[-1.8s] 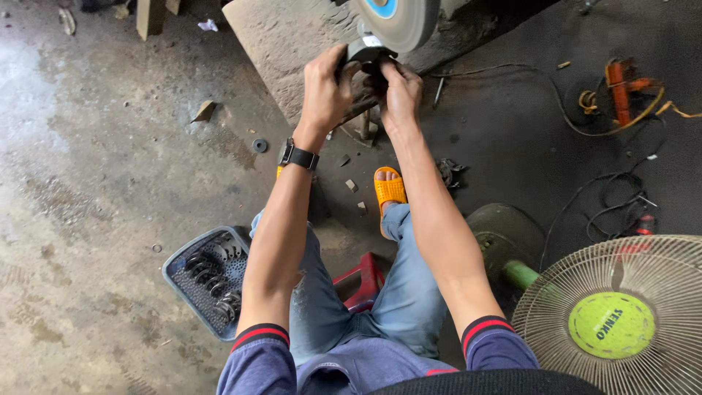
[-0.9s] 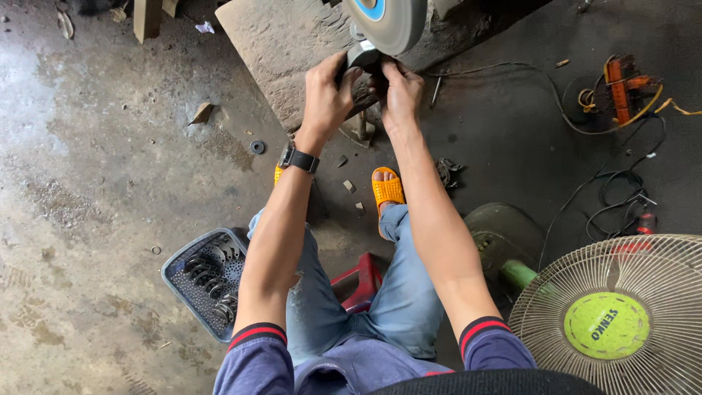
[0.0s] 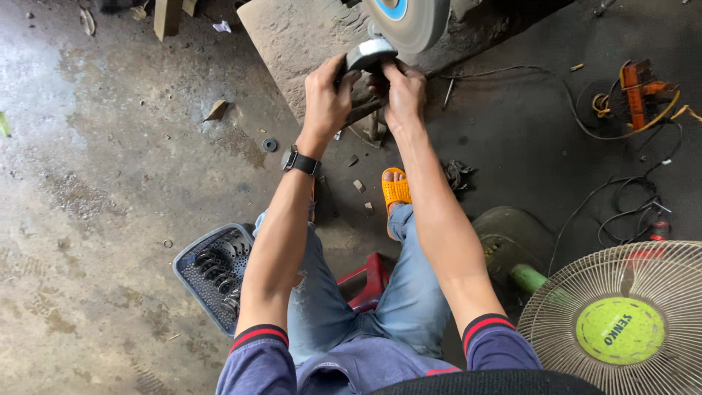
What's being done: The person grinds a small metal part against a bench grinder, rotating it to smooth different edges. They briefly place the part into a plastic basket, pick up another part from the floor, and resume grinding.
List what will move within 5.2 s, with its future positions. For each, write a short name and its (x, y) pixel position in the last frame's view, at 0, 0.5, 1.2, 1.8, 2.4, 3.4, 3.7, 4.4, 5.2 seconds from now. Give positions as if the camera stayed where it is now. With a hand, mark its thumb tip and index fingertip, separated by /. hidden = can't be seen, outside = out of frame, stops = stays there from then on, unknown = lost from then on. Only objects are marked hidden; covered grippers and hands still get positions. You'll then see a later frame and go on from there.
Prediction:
curved metal part with shiny edge: (371, 54) (379, 58) (379, 53) (376, 67) (373, 54) (361, 49) (373, 60) (383, 52) (378, 60)
left hand: (355, 73)/(353, 59) (372, 77)/(366, 78) (372, 71)/(367, 73) (367, 87)/(359, 76) (363, 77)/(357, 76) (351, 71)/(344, 75) (359, 84)/(353, 81) (380, 67)/(372, 71) (369, 87)/(357, 89)
right hand: (381, 58)/(376, 63) (397, 61)/(393, 58) (396, 56)/(391, 60) (386, 67)/(384, 69) (386, 54)/(381, 54) (372, 49)/(369, 55) (383, 58)/(379, 64) (404, 52)/(403, 59) (392, 59)/(389, 64)

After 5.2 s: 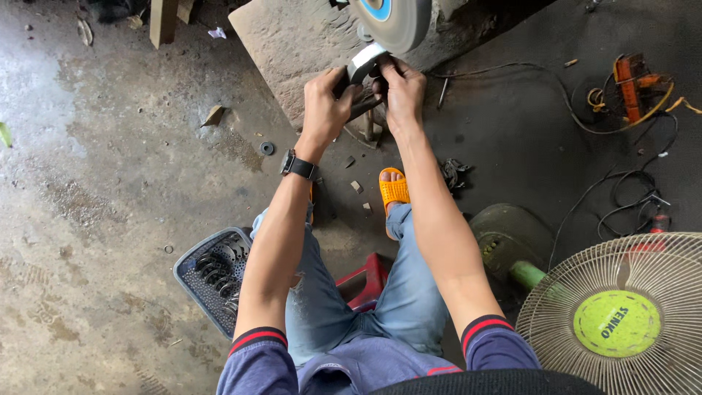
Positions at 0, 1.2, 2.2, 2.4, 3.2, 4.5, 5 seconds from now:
curved metal part with shiny edge: (366, 61) (368, 56) (362, 59) (356, 58) (352, 55) (360, 57) (343, 62)
left hand: (358, 88)/(346, 90) (361, 77)/(353, 75) (358, 85)/(345, 91) (349, 84)/(338, 89) (343, 82)/(335, 85) (355, 81)/(340, 88) (332, 88)/(326, 72)
right hand: (380, 60)/(377, 65) (388, 59)/(384, 67) (378, 59)/(376, 65) (368, 55)/(366, 66) (366, 54)/(363, 66) (378, 59)/(379, 67) (354, 61)/(354, 67)

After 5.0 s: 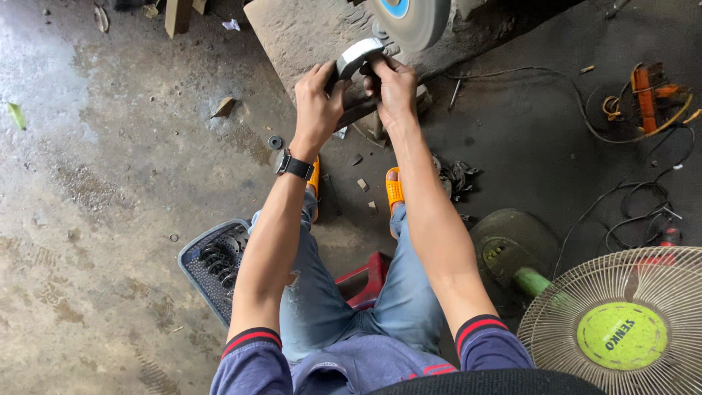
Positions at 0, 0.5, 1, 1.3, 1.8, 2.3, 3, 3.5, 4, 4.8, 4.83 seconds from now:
curved metal part with shiny edge: (358, 56) (384, 53) (386, 52) (364, 56) (398, 52) (391, 52) (379, 51) (370, 57) (364, 183) (368, 216) (371, 205)
left hand: (346, 82)/(341, 65) (378, 70)/(376, 58) (381, 68)/(380, 54) (349, 78)/(344, 57) (390, 63)/(382, 68) (382, 64)/(381, 52) (368, 70)/(371, 62) (355, 79)/(354, 63) (366, 215)/(358, 195) (353, 249)/(361, 230) (359, 238)/(364, 218)
right hand: (369, 56)/(368, 62) (403, 54)/(404, 64) (409, 49)/(408, 53) (375, 60)/(373, 62) (415, 54)/(412, 58) (407, 60)/(402, 60) (398, 55)/(390, 55) (382, 60)/(376, 68) (357, 169)/(350, 172) (373, 205)/(369, 201) (376, 193)/(373, 193)

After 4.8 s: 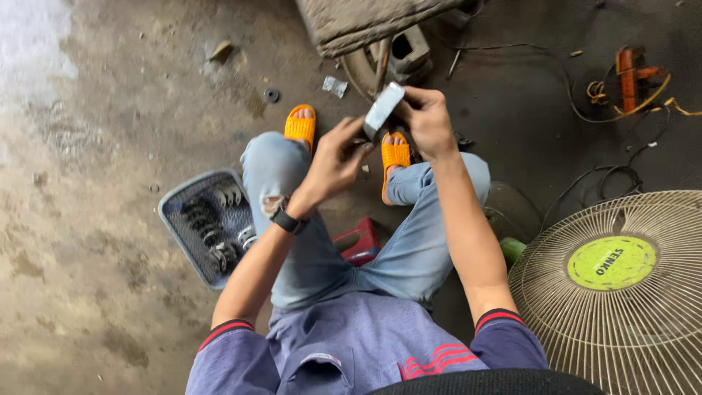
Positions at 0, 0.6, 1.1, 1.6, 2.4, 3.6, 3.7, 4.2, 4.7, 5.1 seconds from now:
curved metal part with shiny edge: (383, 111) outside outside outside outside outside outside outside stops
left hand: (368, 143)/(376, 120) (394, 18)/(393, 8) (395, 8)/(399, 1) (401, 4)/outside (396, 1)/(396, 2) (400, 9)/(401, 9) (402, 6)/(402, 5) outside outside outside
right hand: (388, 100)/(384, 103) outside outside outside outside outside outside outside outside outside

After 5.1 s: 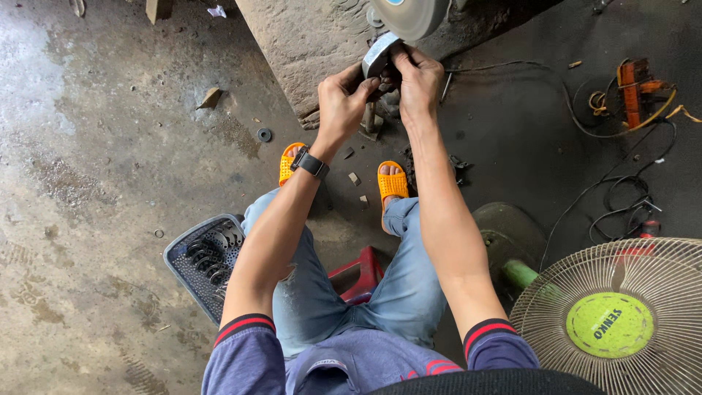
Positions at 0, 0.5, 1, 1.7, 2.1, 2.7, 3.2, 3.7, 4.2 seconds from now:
curved metal part with shiny edge: (380, 53) (377, 66) (380, 57) (378, 55) (377, 55) (357, 67) (372, 49) (371, 47) (350, 55)
left hand: (375, 82)/(378, 65) (364, 91)/(369, 74) (374, 88)/(378, 71) (374, 84)/(377, 75) (371, 83)/(370, 60) (341, 92)/(340, 69) (360, 73)/(360, 53) (361, 69)/(360, 62) (334, 77)/(332, 52)
right hand: (391, 48)/(387, 45) (385, 64)/(387, 52) (390, 50)/(386, 50) (390, 51)/(387, 44) (391, 55)/(388, 51) (367, 64)/(363, 58) (385, 48)/(381, 44) (385, 49)/(381, 47) (361, 56)/(357, 52)

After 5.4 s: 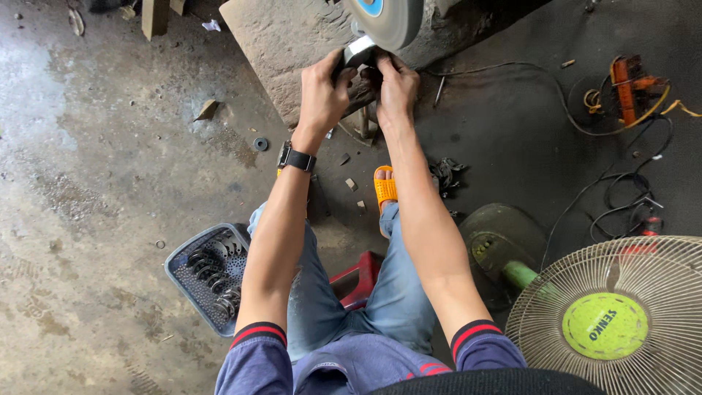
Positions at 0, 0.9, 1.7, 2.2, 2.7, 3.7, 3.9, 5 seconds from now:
curved metal part with shiny edge: (359, 52) (366, 54) (364, 52) (366, 55) (358, 70) (371, 60) (364, 61) (373, 58)
left hand: (350, 72)/(352, 59) (356, 73)/(354, 54) (353, 68)/(354, 50) (358, 77)/(356, 61) (345, 88)/(348, 85) (367, 71)/(366, 87) (359, 77)/(364, 90) (370, 68)/(370, 84)
right hand: (378, 53)/(373, 48) (381, 61)/(378, 59) (382, 54)/(376, 52) (385, 57)/(382, 49) (371, 71)/(367, 74) (392, 53)/(385, 64) (380, 53)/(375, 54) (395, 50)/(389, 54)

